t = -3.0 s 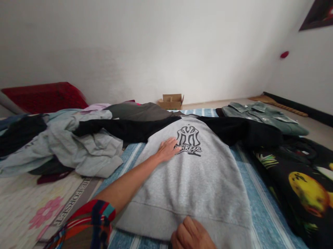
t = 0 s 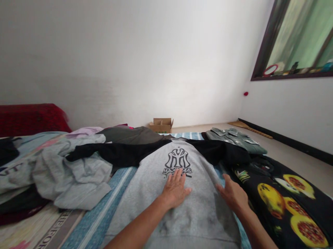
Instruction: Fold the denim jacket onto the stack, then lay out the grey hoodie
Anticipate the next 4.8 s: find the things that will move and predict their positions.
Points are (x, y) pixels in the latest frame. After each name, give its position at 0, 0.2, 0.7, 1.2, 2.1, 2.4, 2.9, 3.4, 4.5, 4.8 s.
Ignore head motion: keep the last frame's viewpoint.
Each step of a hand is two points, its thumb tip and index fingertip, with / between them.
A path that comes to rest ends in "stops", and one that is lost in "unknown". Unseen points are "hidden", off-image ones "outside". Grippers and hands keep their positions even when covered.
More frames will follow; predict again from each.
grey Yankees sweatshirt with black sleeves: (177, 187) (177, 187) (177, 188) (177, 189) (176, 187) (174, 181) (175, 174) (180, 178) (180, 180) (177, 178)
left hand: (190, 190)/(185, 176) (191, 192)/(184, 177) (192, 193)/(185, 178) (192, 195)/(185, 179) (197, 173)/(191, 165) (201, 169)/(193, 161) (202, 165)/(195, 157) unknown
right hand: (220, 185)/(223, 178) (222, 185)/(222, 179) (211, 164)/(211, 173) (217, 168)/(216, 170) (216, 166)/(217, 168) (216, 164)/(217, 165) (203, 184)/(205, 178) (200, 188)/(210, 179) (202, 188)/(209, 175) (205, 187)/(209, 174)

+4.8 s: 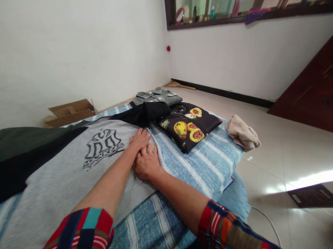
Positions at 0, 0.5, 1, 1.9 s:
grey Yankees sweatshirt with black sleeves: (98, 172) (99, 174) (108, 179) (110, 177)
left hand: (149, 135)/(147, 131) (144, 138)/(141, 133) (114, 159)/(106, 157) (99, 166)/(99, 163)
right hand: (133, 160)/(136, 147) (130, 166)/(138, 153) (134, 170)/(140, 158) (105, 174)/(107, 170)

